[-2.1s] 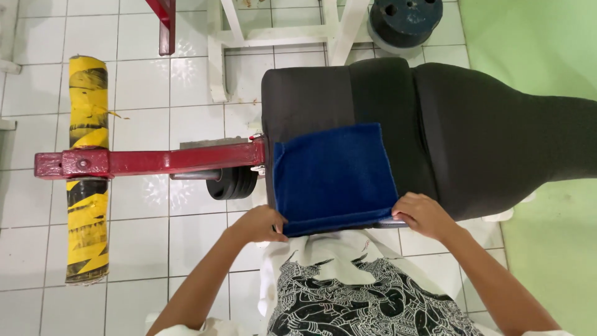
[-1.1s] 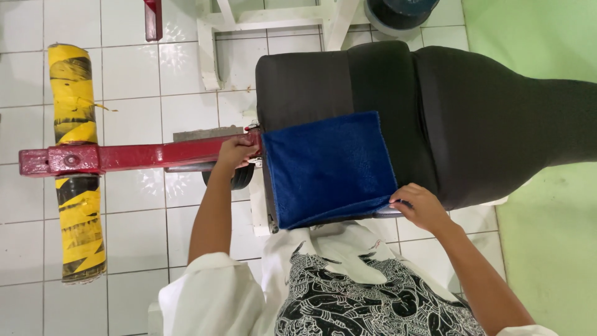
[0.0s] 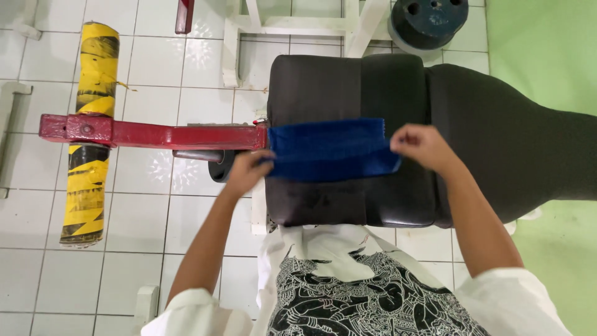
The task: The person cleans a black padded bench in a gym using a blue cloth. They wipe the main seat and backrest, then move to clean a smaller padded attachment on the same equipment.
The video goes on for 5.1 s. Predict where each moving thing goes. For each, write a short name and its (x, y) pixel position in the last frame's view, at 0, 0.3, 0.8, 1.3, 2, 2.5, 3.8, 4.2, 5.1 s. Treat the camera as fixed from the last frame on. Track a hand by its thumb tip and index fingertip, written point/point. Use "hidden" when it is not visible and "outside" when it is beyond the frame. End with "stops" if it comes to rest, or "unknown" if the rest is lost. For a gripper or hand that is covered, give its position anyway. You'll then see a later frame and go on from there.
blue cloth: (330, 151) (329, 141) (307, 141) (305, 147) (325, 149) (321, 149) (315, 64) (308, 75) (290, 88)
left hand: (271, 165)/(274, 156) (280, 135)/(268, 136) (270, 142)/(271, 142) (296, 150)/(280, 138) (315, 163)/(298, 152) (300, 163)/(289, 140) (312, 54)/(305, 46) (305, 73)/(298, 60) (290, 98)/(280, 80)
right hand: (392, 145)/(393, 138) (370, 125)/(386, 127) (329, 128)/(348, 96) (313, 145)/(335, 116) (336, 169)/(334, 150) (334, 181)/(328, 151) (318, 49)/(319, 42) (309, 69)/(313, 55) (291, 89)/(292, 69)

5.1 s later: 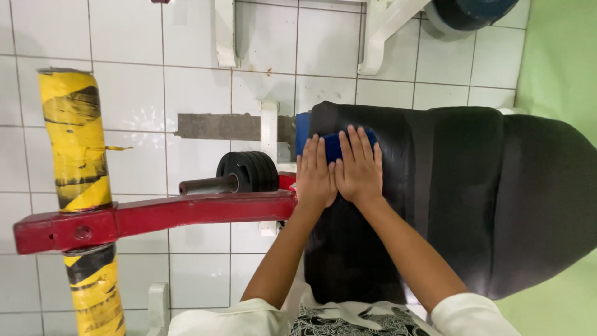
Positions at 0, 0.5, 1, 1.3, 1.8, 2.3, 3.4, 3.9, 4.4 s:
blue cloth: (336, 154) (318, 123) (324, 154) (383, 230) (414, 174) (396, 113) (369, 271) (345, 303) (327, 279)
left hand: (333, 163)/(321, 138) (307, 115)/(306, 123) (317, 170)/(304, 162) (378, 236)/(374, 213) (410, 183)/(415, 154) (398, 99)/(375, 102) (369, 287)/(361, 268) (338, 305)/(330, 286) (312, 284)/(304, 264)
right hand: (338, 158)/(341, 132) (307, 105)/(313, 100) (318, 162)/(313, 147) (385, 234)/(386, 210) (414, 179)/(425, 154) (402, 100)/(399, 106) (372, 270)/(375, 250) (352, 313)/(346, 297) (326, 295)/(316, 277)

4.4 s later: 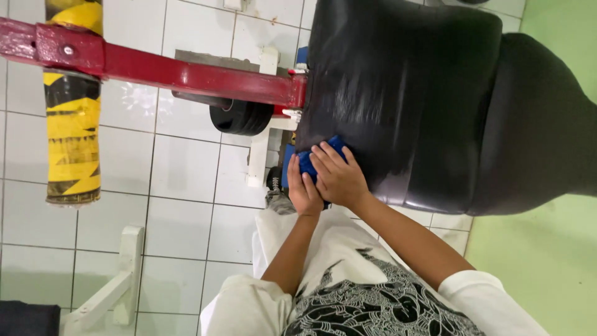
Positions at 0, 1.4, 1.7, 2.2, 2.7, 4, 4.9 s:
blue cloth: (319, 163) (407, 161) (422, 109) (451, 32) (446, 70) (470, 58) (445, 23)
left hand: (303, 173)/(297, 155) (406, 155)/(401, 130) (423, 99)/(422, 71) (448, 25)/outside (439, 69)/(438, 57) (476, 49)/(470, 20) (450, 10)/(430, 5)
right hand: (317, 171)/(309, 152) (405, 168)/(414, 150) (421, 116)/(433, 98) (455, 35)/(468, 12) (442, 75)/(456, 51) (469, 60)/(484, 34) (457, 14)/(455, 8)

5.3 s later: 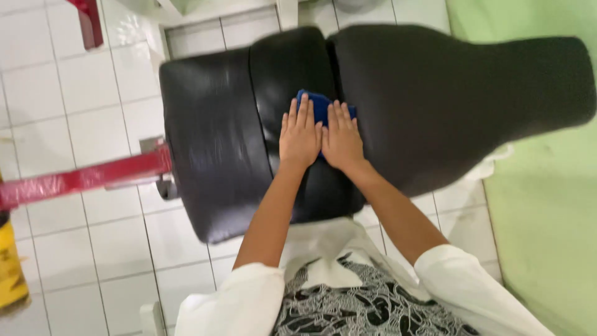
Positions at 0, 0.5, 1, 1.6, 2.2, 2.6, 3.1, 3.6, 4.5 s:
blue cloth: (322, 119) (327, 136) (306, 39) (294, 40) (317, 153) (333, 218) (304, 184) (328, 210) (208, 230)
left hand: (319, 123)/(310, 101) (325, 140)/(315, 117) (307, 35)/(293, 27) (292, 37)/(281, 44) (315, 157)/(305, 150) (331, 238)/(323, 217) (312, 198)/(292, 191) (346, 216)/(326, 216) (213, 241)/(215, 231)
right hand: (325, 127)/(330, 104) (329, 142)/(335, 121) (310, 37)/(313, 22) (297, 34)/(296, 27) (320, 157)/(317, 138) (338, 225)/(337, 204) (315, 186)/(296, 173) (341, 230)/(321, 237) (213, 240)/(198, 239)

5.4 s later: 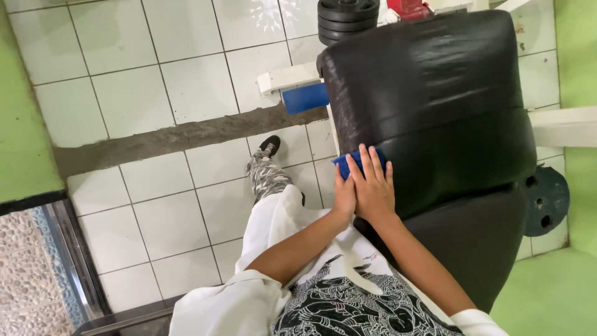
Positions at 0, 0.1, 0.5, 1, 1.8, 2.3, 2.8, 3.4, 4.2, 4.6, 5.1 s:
blue cloth: (354, 168) (348, 145) (320, 54) (352, 27) (418, 40) (437, 34) (391, 109) (426, 152) (478, 132) (411, 173) (454, 162)
left hand: (357, 173)/(339, 161) (347, 153)/(331, 142) (321, 57)/(315, 57) (362, 30)/(358, 29) (443, 52)/(448, 25) (460, 37)/(464, 21) (412, 108)/(411, 88) (415, 158)/(442, 147) (469, 138)/(494, 127) (410, 186)/(426, 174) (451, 166)/(476, 162)
right hand: (354, 180)/(346, 156) (347, 158)/(339, 133) (324, 59)/(319, 41) (359, 47)/(366, 22) (417, 69)/(449, 51) (440, 49)/(457, 48) (399, 128)/(410, 119) (415, 146)/(444, 147) (480, 127)/(500, 129) (415, 174)/(426, 176) (452, 157)/(473, 166)

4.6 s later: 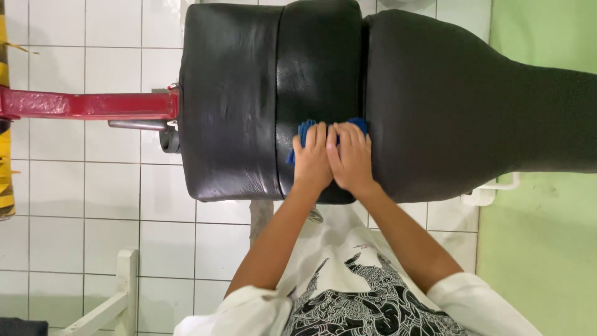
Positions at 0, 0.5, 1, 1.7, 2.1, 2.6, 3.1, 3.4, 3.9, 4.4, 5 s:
blue cloth: (326, 142) (328, 91) (334, 9) (330, 60) (303, 154) (284, 69) (278, 36) (275, 18) (284, 102) (256, 181) (182, 130)
left hand: (339, 145)/(332, 125) (331, 97)/(334, 69) (346, 18)/outside (334, 55)/(333, 55) (301, 162)/(297, 158) (273, 80)/(270, 69) outside outside (268, 94)/(265, 96) (245, 198)/(248, 199) (174, 145)/(178, 148)
right hand: (327, 142)/(333, 126) (322, 93)/(339, 69) outside (341, 51)/(343, 61) (299, 160)/(307, 156) (265, 70)/(273, 68) outside outside (269, 91)/(277, 93) (238, 200)/(246, 192) (159, 143)/(169, 140)

